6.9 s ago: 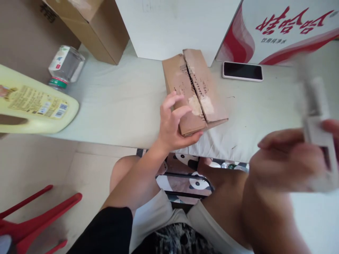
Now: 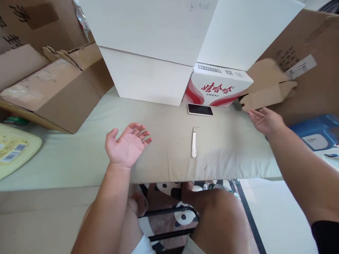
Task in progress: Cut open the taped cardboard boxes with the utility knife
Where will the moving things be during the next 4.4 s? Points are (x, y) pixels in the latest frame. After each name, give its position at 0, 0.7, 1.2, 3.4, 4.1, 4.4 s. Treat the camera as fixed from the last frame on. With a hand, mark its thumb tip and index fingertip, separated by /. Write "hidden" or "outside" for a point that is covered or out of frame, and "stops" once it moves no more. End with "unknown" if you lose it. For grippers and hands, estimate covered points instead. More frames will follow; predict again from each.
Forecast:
small printed cardboard box: (265, 85) (250, 96) stops
left hand: (116, 125)/(135, 127) (159, 142)/(159, 144) (153, 175)/(154, 175) unknown
right hand: (253, 103)/(249, 104) (226, 154)/(224, 148) (229, 159)/(225, 152) outside outside outside

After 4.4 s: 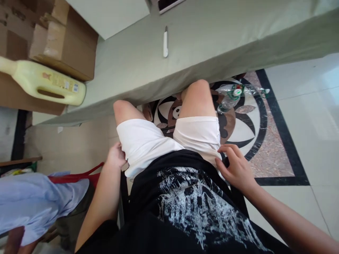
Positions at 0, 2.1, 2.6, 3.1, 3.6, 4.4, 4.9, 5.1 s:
small taped cardboard box: (64, 51) (130, 68) (145, 64) (141, 51) (138, 63) (137, 65) (125, 28) (139, 51)
right hand: (218, 157)/(218, 154) (129, 59)/(125, 58) (139, 38)/(130, 21) (130, 31)/outside (130, 31)/(131, 21) (144, 38)/(145, 47) (121, 32)/(115, 19) (125, 28)/(125, 28)

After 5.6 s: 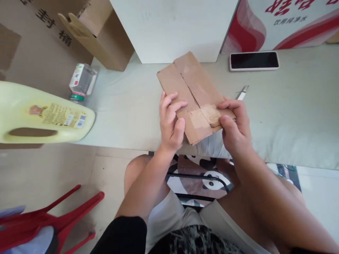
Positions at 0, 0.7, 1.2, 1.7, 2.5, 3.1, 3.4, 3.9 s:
small taped cardboard box: (193, 97) (197, 94) (195, 96) (190, 95) (195, 93) (201, 94) (199, 93) (202, 96)
white utility knife: (242, 94) (238, 102) (284, 67) (271, 131) (263, 144) (280, 149) (277, 145) hidden
left hand: (183, 124)/(187, 107) (200, 142)/(204, 124) (202, 143)/(205, 124) (202, 144)/(207, 124) (204, 144)/(205, 123) stops
right hand: (219, 117)/(216, 110) (223, 117)/(227, 110) (286, 110)/(279, 88) (257, 123)/(233, 125) (245, 136)/(227, 137) (251, 133)/(233, 138) (230, 123)/(226, 128) unknown

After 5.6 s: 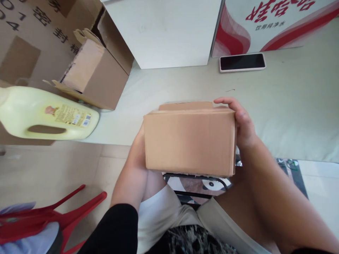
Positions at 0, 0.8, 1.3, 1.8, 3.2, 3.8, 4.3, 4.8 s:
small taped cardboard box: (190, 140) (187, 135) (186, 136) (177, 118) (177, 98) (181, 123) hidden hidden
left hand: (157, 115)/(166, 121) (149, 107)/(168, 114) unknown
right hand: (232, 110)/(211, 107) (224, 106)/(219, 98) (228, 104)/(224, 97) (228, 103)/(225, 97) (189, 133)/(192, 137) (224, 115)/(222, 120) outside outside

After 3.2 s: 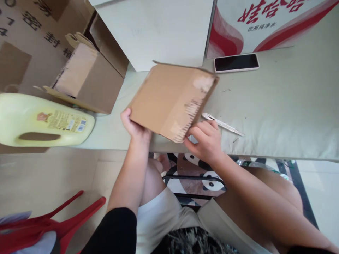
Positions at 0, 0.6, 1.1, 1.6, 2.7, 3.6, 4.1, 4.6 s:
small taped cardboard box: (172, 101) (177, 126) hidden hidden (264, 105) hidden hidden hidden
left hand: (128, 108)/(137, 103) (125, 107)/(129, 99) (125, 102)/(138, 102) (130, 101)/(140, 101) (124, 113)/(135, 116) (141, 125)/(150, 130) (152, 126)/(162, 134) (154, 118)/(166, 126)
right hand: (186, 135)/(189, 140) (220, 117)/(219, 122) outside outside outside/(219, 245) outside unknown

